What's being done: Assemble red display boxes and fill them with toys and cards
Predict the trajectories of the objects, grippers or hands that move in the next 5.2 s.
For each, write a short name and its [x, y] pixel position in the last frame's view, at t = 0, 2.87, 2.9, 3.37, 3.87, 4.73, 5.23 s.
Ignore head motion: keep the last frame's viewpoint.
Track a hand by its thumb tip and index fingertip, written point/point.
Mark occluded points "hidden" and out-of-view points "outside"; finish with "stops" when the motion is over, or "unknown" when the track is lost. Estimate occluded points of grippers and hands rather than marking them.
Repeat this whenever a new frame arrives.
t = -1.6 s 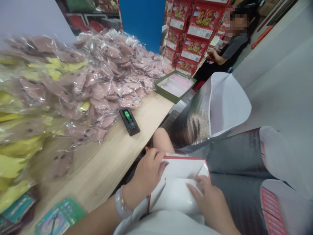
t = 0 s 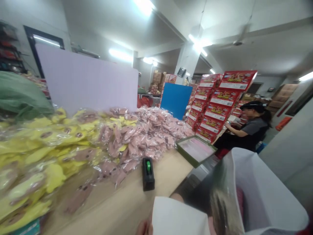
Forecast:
small red printed toy carton: hidden hidden hidden [147, 231] outside outside [123, 187]

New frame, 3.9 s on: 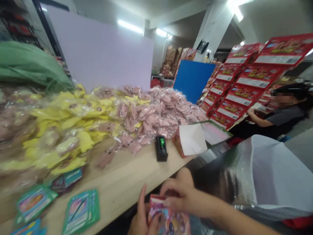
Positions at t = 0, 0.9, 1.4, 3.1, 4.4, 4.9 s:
small red printed toy carton: [167, 219] outside [143, 154] [138, 180] stops
blue trading card: hidden outside outside outside outside [87, 179]
green trading card: [78, 210] [78, 210] [78, 210] [78, 210] [68, 226] [104, 158]
left hand: [155, 213]/[143, 188] [159, 226]/[156, 193] [137, 162]/[140, 148] outside outside [92, 180]/[88, 168]
right hand: [167, 207]/[157, 201] [164, 228]/[154, 215] unknown

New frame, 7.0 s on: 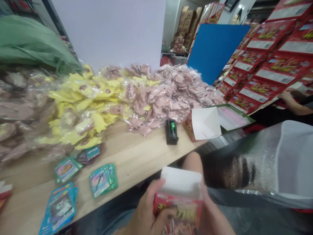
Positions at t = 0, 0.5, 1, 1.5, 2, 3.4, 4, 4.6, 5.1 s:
small red printed toy carton: [178, 209] [167, 215] [169, 225] outside [154, 135] [143, 139] [174, 127] [200, 117] [200, 115]
small red printed toy carton: hidden hidden hidden hidden hidden hidden hidden [206, 152] [191, 150]
left hand: [166, 209]/[161, 183] [161, 191]/[145, 167] [171, 223]/[140, 174] [168, 218]/[159, 177] [150, 138]/[151, 133] unknown
right hand: [202, 186]/[176, 190] [174, 188]/[161, 185] [158, 199]/[149, 198] [172, 217]/[155, 200] [171, 133]/[173, 134] [142, 143]/[146, 135] [175, 128]/[178, 125] [203, 116]/[203, 113] [202, 115]/[202, 111]

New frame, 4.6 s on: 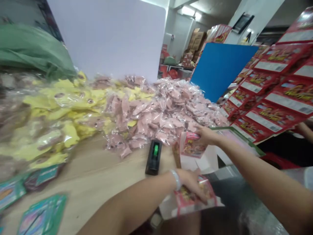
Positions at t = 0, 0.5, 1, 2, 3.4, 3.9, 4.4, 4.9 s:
small red printed toy carton: [193, 196] [176, 186] [139, 214] outside outside outside [111, 171] [113, 182]
left hand: [209, 206]/[199, 167] [194, 194]/[189, 168] [136, 202]/[118, 171] outside outside outside [95, 181]/[110, 166] [97, 193]/[110, 175]
right hand: [195, 144]/[195, 140] [195, 141]/[196, 136] [156, 179]/[154, 169] outside outside outside [152, 165]/[151, 167] unknown

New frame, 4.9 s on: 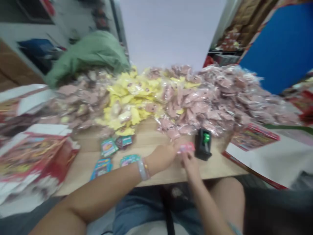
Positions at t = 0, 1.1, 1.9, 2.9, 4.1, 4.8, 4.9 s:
small red printed toy carton: [185, 150] [163, 165] [183, 160] [175, 159] outside outside outside
left hand: [177, 154]/[182, 145] [91, 184]/[96, 184] [177, 169]/[190, 149] [185, 176]/[180, 142] [189, 234]/[176, 177] outside/[178, 179] outside/[179, 180]

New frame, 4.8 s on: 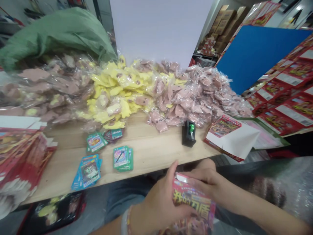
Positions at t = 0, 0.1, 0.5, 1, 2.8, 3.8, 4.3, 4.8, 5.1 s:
small red printed toy carton: [192, 206] [193, 207] [176, 205] [176, 133] [256, 132] [239, 131] [245, 132] stops
small red printed toy carton: hidden hidden hidden hidden [219, 128] [206, 122] [207, 179] [201, 184] [194, 183]
left hand: [194, 218]/[174, 161] [195, 221]/[175, 162] [184, 193]/[190, 187] [173, 135]/[175, 132] [240, 142]/[244, 120] [230, 137]/[233, 117] [220, 167]/[197, 147] [187, 170]/[187, 154] [189, 176]/[188, 155]
right hand: [187, 182]/[176, 183] [187, 182]/[177, 185] [194, 188]/[185, 186] [192, 135]/[194, 138] [261, 130]/[271, 130] [245, 131]/[247, 120] [222, 190]/[206, 164] [222, 174]/[193, 166] [216, 166]/[190, 162]

